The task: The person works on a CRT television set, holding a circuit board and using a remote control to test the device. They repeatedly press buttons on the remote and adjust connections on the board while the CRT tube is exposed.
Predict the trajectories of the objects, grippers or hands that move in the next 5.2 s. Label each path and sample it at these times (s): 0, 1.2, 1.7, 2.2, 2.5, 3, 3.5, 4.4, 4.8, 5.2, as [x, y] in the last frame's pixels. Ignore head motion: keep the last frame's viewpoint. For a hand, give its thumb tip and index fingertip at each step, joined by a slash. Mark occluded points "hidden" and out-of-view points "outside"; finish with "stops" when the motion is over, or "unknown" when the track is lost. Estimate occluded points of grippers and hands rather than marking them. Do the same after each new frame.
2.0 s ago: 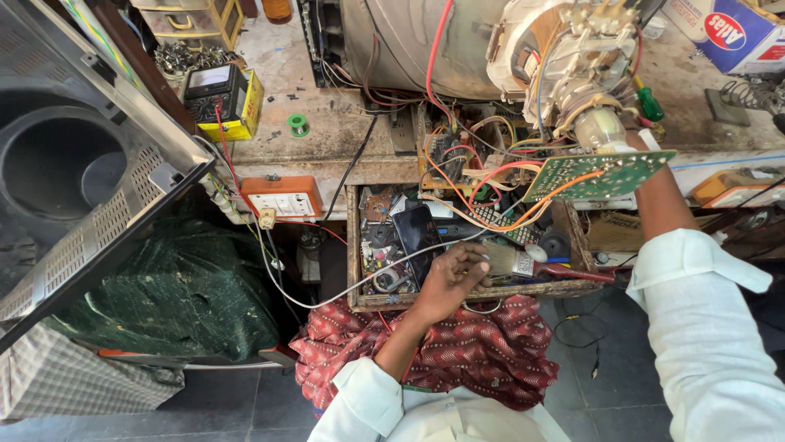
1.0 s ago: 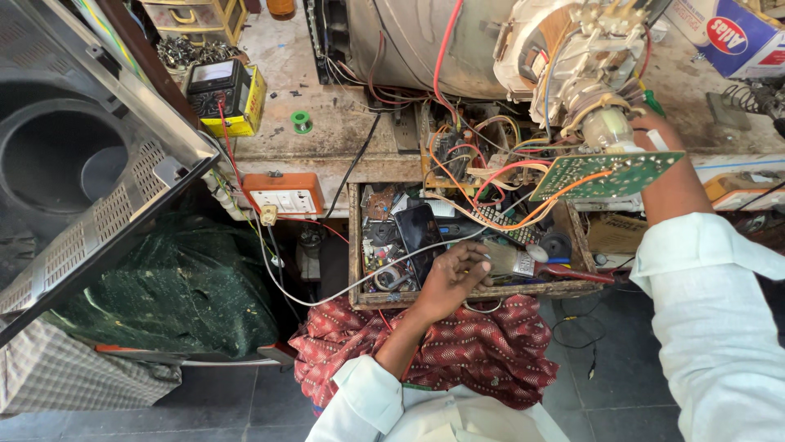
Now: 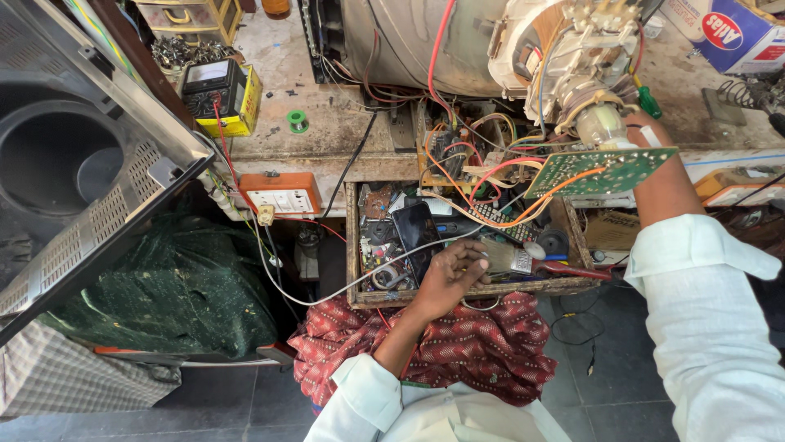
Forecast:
left hand: [485, 265]/[485, 251] [484, 265]/[485, 251] [484, 265]/[485, 251] [484, 265]/[484, 251] [484, 265]/[485, 251] [484, 265]/[485, 252] [484, 265]/[486, 251] [495, 253]/[495, 243] [543, 203]/[544, 194] [545, 177]/[556, 168]
right hand: [610, 95]/[595, 84] [602, 99]/[596, 87] [594, 102]/[586, 87] [589, 107]/[582, 90] [589, 108]/[581, 90] [586, 108]/[579, 88] [586, 111]/[579, 90] [593, 113]/[580, 89] [621, 180]/[623, 151] [560, 151]/[567, 141]

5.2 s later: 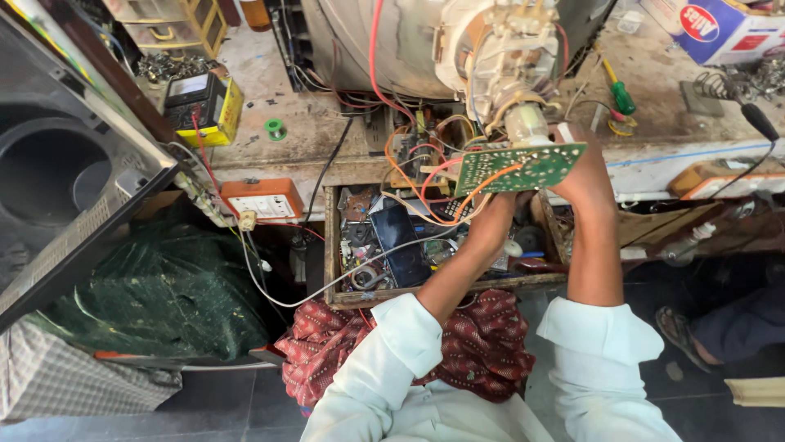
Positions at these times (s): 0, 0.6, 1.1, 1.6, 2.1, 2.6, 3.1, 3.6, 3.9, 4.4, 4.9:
right hand: [525, 148]/[533, 138] [531, 158]/[538, 139] [565, 124]/[558, 121] [556, 130]/[555, 118] [534, 130]/[532, 138] [538, 128]/[533, 136] [538, 129]/[532, 133] [546, 145]/[542, 136] [552, 138]/[544, 132] [553, 143]/[549, 140] [550, 139]/[546, 128]

